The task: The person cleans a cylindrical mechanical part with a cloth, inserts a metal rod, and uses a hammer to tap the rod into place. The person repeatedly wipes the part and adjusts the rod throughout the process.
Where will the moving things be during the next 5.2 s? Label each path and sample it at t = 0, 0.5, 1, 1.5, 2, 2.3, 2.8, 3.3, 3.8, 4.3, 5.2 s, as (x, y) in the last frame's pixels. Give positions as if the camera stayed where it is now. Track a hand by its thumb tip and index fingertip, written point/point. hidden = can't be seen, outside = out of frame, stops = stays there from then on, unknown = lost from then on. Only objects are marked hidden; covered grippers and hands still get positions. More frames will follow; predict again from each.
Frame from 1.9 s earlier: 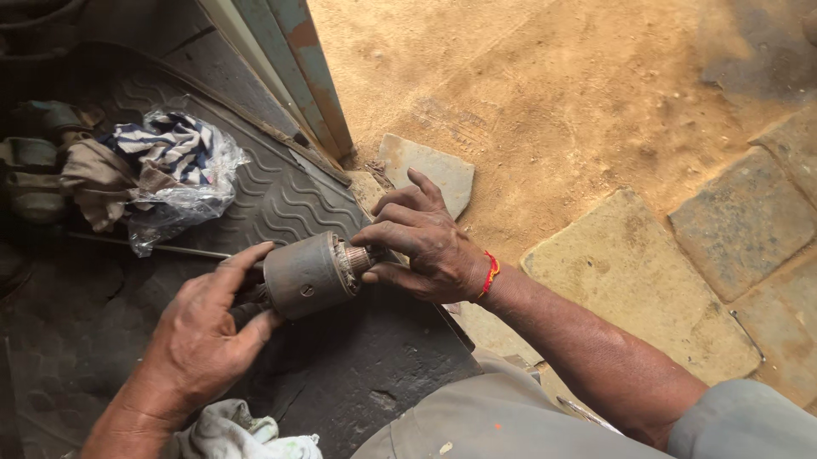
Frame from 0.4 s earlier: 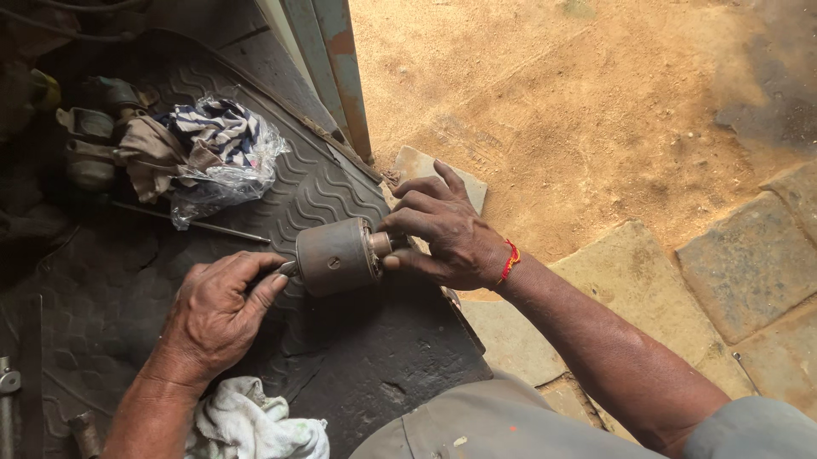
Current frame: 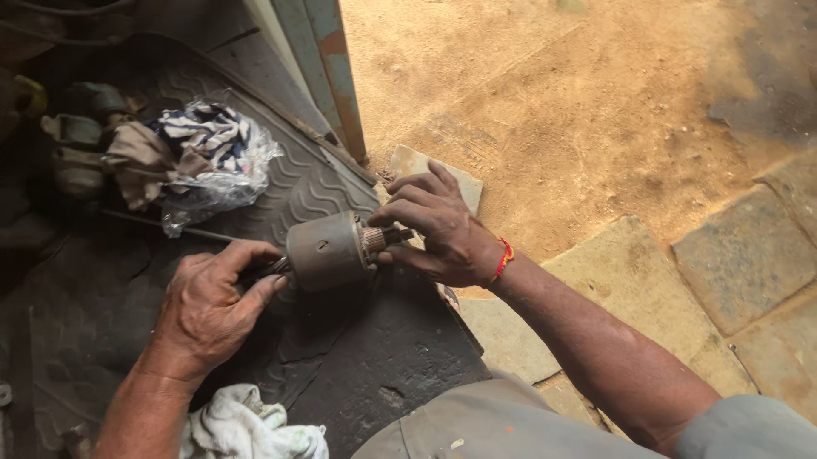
cylindrical metal motor assembly: (328, 251) (328, 248) (324, 245) (327, 246) (332, 252) (332, 254) (335, 318) (331, 328) (319, 319) (300, 307) (296, 306)
left hand: (283, 279)/(279, 256) (285, 275)/(279, 253) (289, 270)/(281, 252) (288, 269)/(283, 259) (287, 271)/(283, 267) (294, 287)/(290, 269) (298, 364)/(287, 336) (304, 369)/(285, 347) (287, 358)/(279, 352) (262, 345)/(235, 305) (333, 293)/(329, 262)
right hand: (383, 262)/(375, 221) (381, 256)/(379, 221) (380, 247)/(379, 216) (376, 240)/(384, 220) (372, 238)/(382, 222) (366, 247)/(359, 218) (370, 298)/(352, 279) (376, 311)/(353, 283) (356, 294)/(349, 271) (364, 280)/(343, 240) (358, 272)/(353, 261)

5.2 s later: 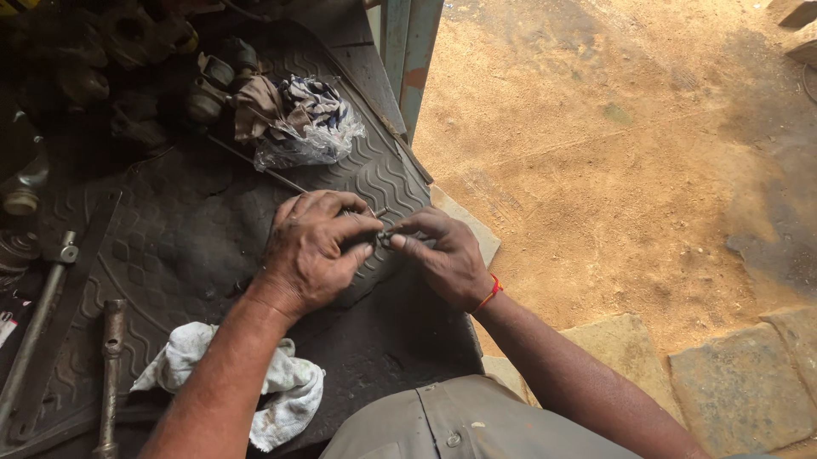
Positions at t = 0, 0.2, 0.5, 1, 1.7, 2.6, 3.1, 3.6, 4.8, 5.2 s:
cylindrical metal motor assembly: (334, 255) (329, 250) (337, 247) (332, 240) (334, 232) (331, 230) (340, 229) (336, 225) (327, 210) (327, 203)
left hand: (369, 254)/(375, 225) (368, 246)/(374, 218) (380, 251)/(375, 224) (354, 195)/(360, 201) (334, 190)/(331, 161) (262, 193)/(200, 138) (366, 211)/(370, 197) (356, 201)/(364, 195) (348, 215)/(343, 177) (357, 212)/(340, 171)
right hand: (395, 242)/(393, 234) (391, 238)/(389, 232) (390, 227)/(386, 232) (386, 206)/(384, 220) (397, 217)/(389, 226) (397, 216)/(392, 226) (397, 215)/(393, 205) (392, 186)/(396, 190) (373, 221)/(377, 214) (368, 229)/(370, 220)

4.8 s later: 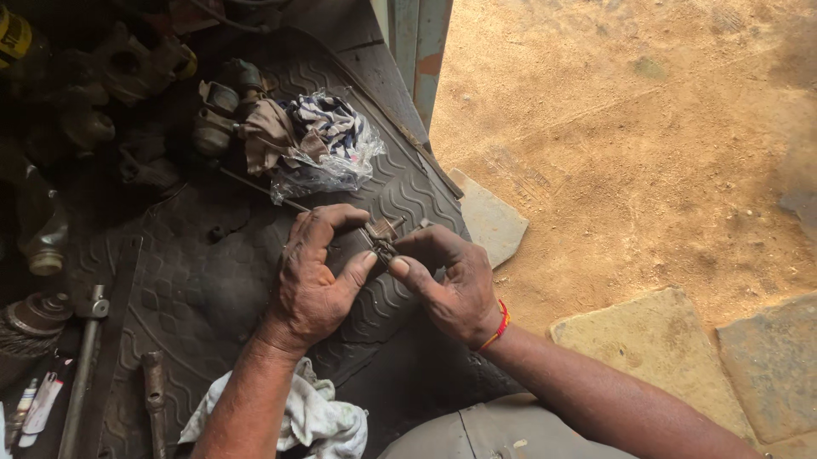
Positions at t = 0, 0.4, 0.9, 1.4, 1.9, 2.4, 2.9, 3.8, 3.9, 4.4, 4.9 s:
cylindrical metal motor assembly: (347, 252) (346, 245) (348, 245) (346, 244) (347, 253) (353, 246) (360, 249) (342, 273) (337, 274) (347, 277) (347, 281)
left hand: (369, 255)/(361, 217) (378, 250)/(358, 209) (382, 255)/(355, 205) (367, 250)/(356, 209) (367, 250)/(359, 221) (386, 265)/(395, 251) (382, 233)/(381, 229) (391, 279)/(403, 285) (384, 275)/(396, 281) (395, 290)/(405, 294) (385, 295)/(404, 296)
right hand: (397, 261)/(399, 250) (391, 268)/(394, 260) (398, 242)/(397, 228) (410, 253)/(421, 238) (405, 269)/(398, 271) (408, 265)/(406, 275) (401, 277)/(405, 271) (405, 294)/(419, 303) (406, 297)/(420, 304) (414, 297)/(423, 310) (414, 300)/(423, 314)

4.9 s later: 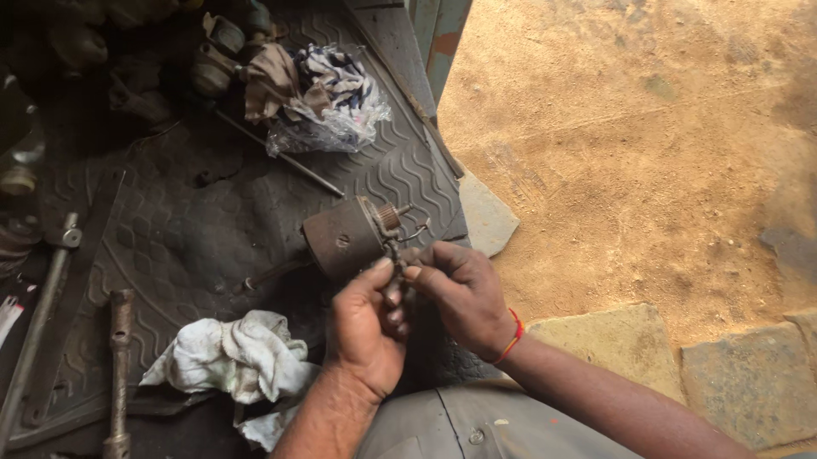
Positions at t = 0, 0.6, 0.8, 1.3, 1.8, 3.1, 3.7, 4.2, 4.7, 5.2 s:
cylindrical metal motor assembly: (343, 240) (340, 240) (345, 241) (340, 242) (347, 244) (331, 254) (337, 253) (342, 252) (343, 266) (351, 276)
white cleaning cloth: (240, 360) (240, 360) (240, 360) (240, 360) (240, 360) (361, 367) (333, 249) (391, 134) (388, 254) (435, 177)
left hand: (380, 260)/(400, 264) (377, 248)/(400, 255) (388, 260)/(404, 263) (401, 277)/(410, 279) (415, 290)/(415, 301) (360, 388)/(336, 309) (344, 276)/(323, 228) (354, 288)/(314, 217) (350, 301)/(324, 221) (358, 316)/(331, 241)
right hand: (410, 268)/(416, 283) (411, 272)/(427, 287) (411, 276)/(431, 288) (417, 285)/(412, 285) (401, 260)/(400, 272) (383, 382)/(377, 326) (336, 295)/(306, 234) (387, 99)/(383, 106) (385, 265)/(372, 218) (449, 143)/(428, 154)

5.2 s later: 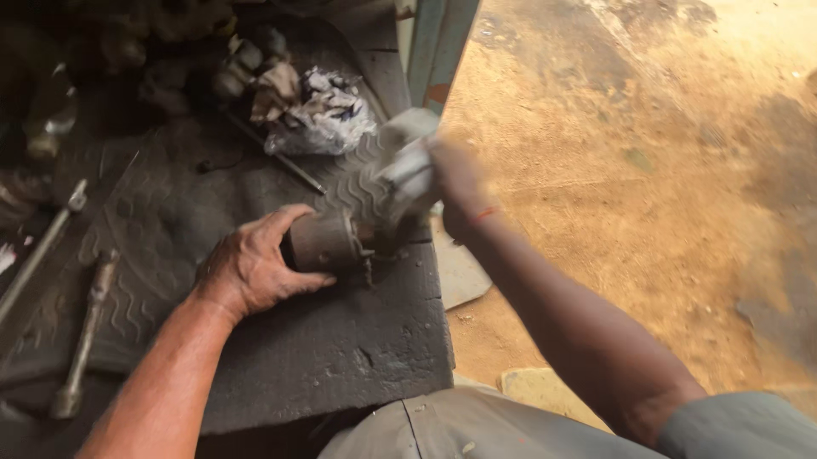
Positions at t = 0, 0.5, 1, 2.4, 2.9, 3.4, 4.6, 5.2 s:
cylindrical metal motor assembly: (324, 242) (320, 231) (310, 225) (325, 246) (312, 249) (310, 239) (307, 225) (268, 230)
white cleaning cloth: (408, 159) (374, 202) (313, 220) (348, 214) (309, 217) (305, 213) (476, 267) (248, 195)
left hand: (328, 283)/(311, 212) (328, 275)/(312, 206) (326, 259)/(314, 202) (335, 276)/(301, 209) (332, 268)/(312, 237) (320, 253)/(310, 232) (317, 222)/(288, 202) (293, 191)/(292, 187)
right hand: (424, 133)/(406, 144) (378, 214)/(371, 189) (325, 250)/(320, 194) (371, 232)/(354, 208) (321, 200)/(337, 208) (312, 260)/(306, 205) (493, 258)/(476, 261) (272, 239)/(247, 179)

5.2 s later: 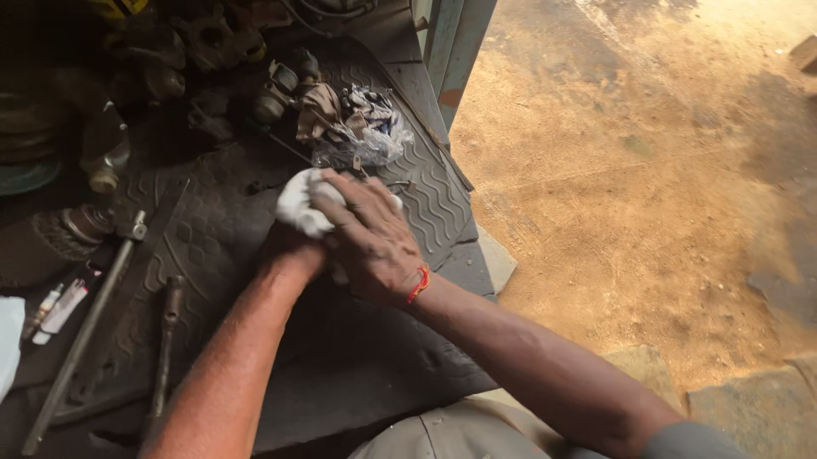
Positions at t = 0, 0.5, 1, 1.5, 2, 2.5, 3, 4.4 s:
cylindrical metal motor assembly: (319, 237) (353, 205) (351, 211) (350, 214) (340, 216) (347, 219) (348, 216) (344, 210)
white cleaning cloth: (310, 204) (367, 247) (390, 195) (442, 205) (393, 207) (409, 224) (367, 299) (349, 310)
left hand: (339, 199)/(335, 195) (331, 163)/(334, 181) (336, 167)/(337, 185) (330, 169)/(331, 188) (325, 171)/(331, 189) (333, 178)/(332, 195) (332, 173)/(335, 188) (306, 167)/(312, 169)
right hand: (333, 244)/(313, 189) (390, 285)/(378, 253) (386, 217)/(391, 193) (464, 173)/(453, 174) (401, 223)/(393, 193) (398, 207)/(403, 211) (395, 308)/(395, 283) (379, 294)/(387, 267)

